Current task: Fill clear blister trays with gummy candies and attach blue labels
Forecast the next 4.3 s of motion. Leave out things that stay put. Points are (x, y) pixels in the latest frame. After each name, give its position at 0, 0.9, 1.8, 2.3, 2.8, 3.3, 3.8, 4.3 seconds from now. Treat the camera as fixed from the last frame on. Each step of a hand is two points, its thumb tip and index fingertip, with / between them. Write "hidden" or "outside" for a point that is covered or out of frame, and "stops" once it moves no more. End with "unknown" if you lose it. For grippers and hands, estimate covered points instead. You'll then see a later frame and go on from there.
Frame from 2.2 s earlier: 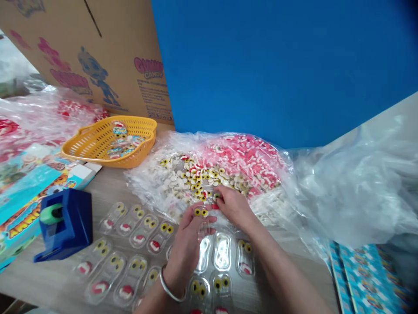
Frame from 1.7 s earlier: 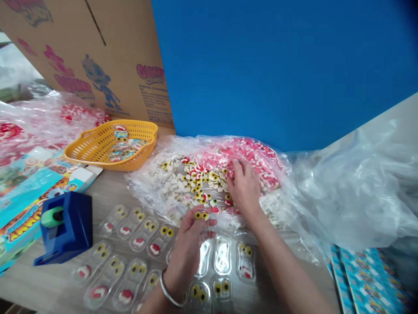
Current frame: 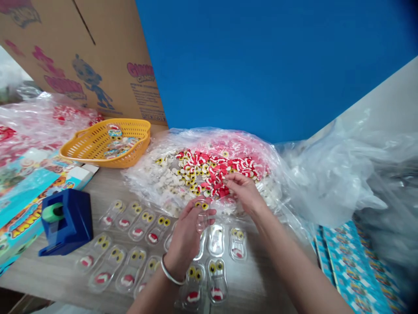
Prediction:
clear blister tray: (202, 215) (261, 272) (286, 268) (286, 268) (317, 294) (295, 291) (289, 288) (289, 273)
clear blister tray: hidden hidden hidden (329, 180) (367, 289) (341, 297) (342, 276) hidden
red and white mouth gummy: (225, 178) (262, 288) (295, 282) (294, 281) outside (304, 311) (297, 305) (298, 288)
left hand: (205, 204)/(203, 199) (267, 258)/(278, 261) (299, 259)/(293, 253) (300, 258)/(294, 251) (328, 280)/(332, 279) (314, 289)/(306, 279) (306, 279)/(293, 263) (302, 266)/(293, 254)
right hand: (223, 180)/(224, 181) (265, 299)/(258, 296) (318, 178)/(316, 172) (337, 182)/(329, 184) (398, 299)/(376, 288) (365, 312)/(349, 294) (366, 282)/(352, 268) (326, 187)/(322, 181)

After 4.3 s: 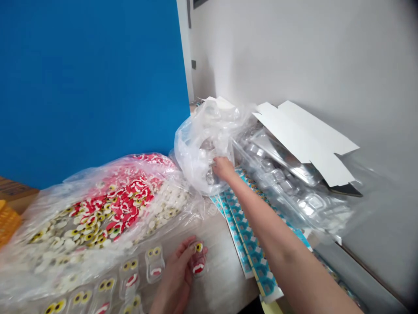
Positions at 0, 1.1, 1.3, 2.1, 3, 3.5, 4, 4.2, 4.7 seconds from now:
clear blister tray: (198, 258) (195, 255) (195, 258) (180, 261) (174, 248) stops
clear blister tray: hidden hidden hidden hidden (209, 211) (152, 275) (108, 287) (91, 289) (79, 290)
red and white mouth gummy: (198, 269) (198, 264) (195, 266) (181, 271) hidden hidden hidden hidden hidden
clear blister lid: hidden (223, 205) (196, 258) (180, 261) (174, 248) stops
left hand: (198, 246)/(196, 239) (185, 241)/(190, 237) (187, 248)/(192, 244) (169, 284)/(168, 259) (182, 279)/(188, 266) (142, 264)/(159, 244) (96, 278)/(119, 250) (84, 279)/(104, 249) (70, 278)/(94, 253)
right hand: (216, 166)/(213, 162) (224, 208)/(218, 202) (200, 273)/(192, 265) (179, 260)/(183, 252) (214, 215)/(212, 213) (156, 297)/(148, 288) (109, 298)/(115, 310) (86, 303)/(92, 303) (71, 294)/(86, 296)

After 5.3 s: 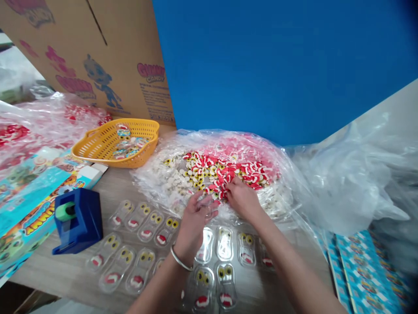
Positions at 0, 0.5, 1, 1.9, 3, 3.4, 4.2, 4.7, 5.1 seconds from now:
clear blister tray: (206, 208) (199, 208) (199, 207) (195, 209) (202, 209) (202, 209) (299, 283) (309, 289) (307, 288)
yellow eyes gummy: hidden hidden (214, 183) (194, 200) (202, 201) (202, 201) (300, 272) (311, 277) (308, 276)
red and white mouth gummy: hidden hidden hidden hidden hidden hidden (295, 292) (308, 300) (306, 300)
clear blister shell: hidden hidden hidden hidden hidden hidden hidden (337, 258) (303, 238)
left hand: (212, 204)/(204, 193) (206, 205)/(196, 193) (207, 206)/(197, 193) (199, 199)/(194, 195) (201, 200)/(202, 196) (198, 198)/(198, 195) (310, 279)/(294, 258) (318, 282)/(303, 264) (309, 277)/(303, 264)
right hand: (229, 191)/(226, 193) (213, 191)/(213, 192) (216, 188)/(215, 186) (207, 195)/(206, 196) (209, 203)/(203, 204) (211, 182)/(208, 182) outside/(294, 303) (346, 266)/(336, 262) (308, 247)/(301, 240)

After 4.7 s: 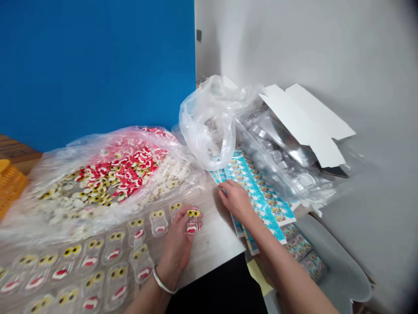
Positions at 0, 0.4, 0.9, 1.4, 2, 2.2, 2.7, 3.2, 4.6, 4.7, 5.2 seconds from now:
clear blister tray: (192, 222) (192, 222) (192, 219) (193, 218) (197, 215) (199, 214) (204, 218) (202, 225) (200, 239) stops
yellow eyes gummy: (193, 213) (193, 213) (194, 210) (195, 208) (200, 206) (201, 205) (204, 210) (202, 216) hidden hidden hidden
red and white mouth gummy: (191, 229) (191, 230) (191, 227) (191, 225) (195, 223) (197, 221) (204, 225) (201, 233) hidden hidden hidden
clear blister shell: (218, 188) (200, 188) (214, 176) (208, 188) hidden hidden hidden hidden hidden hidden hidden
clear blister lid: hidden hidden hidden hidden (213, 149) (220, 152) (218, 215) (208, 232) (206, 238) stops
left hand: (193, 213)/(191, 208) (191, 214)/(190, 208) (192, 211)/(192, 205) (193, 208)/(192, 203) (200, 205)/(198, 201) (200, 205)/(199, 200) (200, 206)/(204, 203) (203, 219)/(202, 209) (205, 227)/(207, 212) (204, 227)/(207, 212) (205, 227)/(210, 215)
right hand: (222, 190)/(220, 191) (203, 193)/(201, 191) (222, 173)/(220, 176) (214, 186)/(214, 189) (213, 148)/(215, 144) (227, 148)/(223, 150) (222, 210)/(220, 213) (212, 222)/(214, 225) (206, 241)/(207, 248) (206, 239)/(209, 249) (206, 238)/(210, 251)

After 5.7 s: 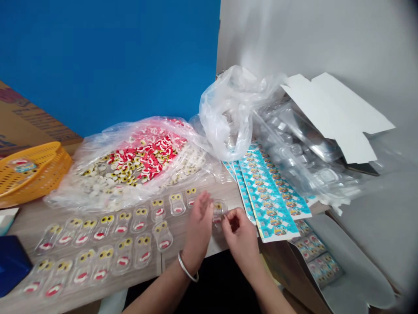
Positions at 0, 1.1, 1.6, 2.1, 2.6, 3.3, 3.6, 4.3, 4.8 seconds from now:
left hand: (216, 204)/(211, 194) (220, 215)/(221, 218) (220, 215)/(221, 220) (218, 215)/(220, 219) stops
right hand: (223, 216)/(227, 225) (227, 222)/(217, 209) stops

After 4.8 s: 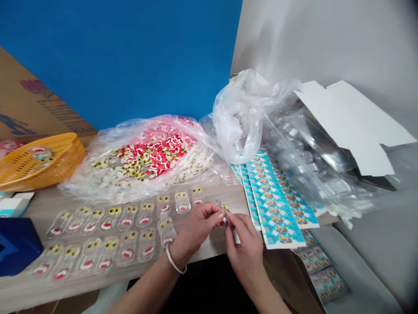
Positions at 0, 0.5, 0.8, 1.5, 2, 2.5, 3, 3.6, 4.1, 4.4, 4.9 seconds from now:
clear blister lid: (223, 214) (224, 214) (224, 214) (223, 214) (223, 215) (222, 215) (220, 218) (225, 221) (224, 219) (222, 228) (223, 229)
left hand: (226, 215)/(225, 219) (225, 214)/(225, 219) (225, 214)/(225, 218) (225, 215)/(224, 219) (224, 215)/(224, 219) (223, 215)/(223, 219) (220, 216)/(220, 219) (221, 222)/(223, 226) (220, 214)/(224, 201) (224, 214)/(228, 210) (227, 215)/(226, 211)
right hand: (232, 225)/(224, 211) (232, 223)/(224, 211) (231, 224)/(224, 212) (231, 226)/(223, 212) (231, 225)/(222, 212) (230, 224)/(222, 211) (225, 226)/(221, 213) (224, 220)/(223, 223) (224, 222)/(225, 227) (223, 223)/(226, 231) (226, 219)/(227, 232)

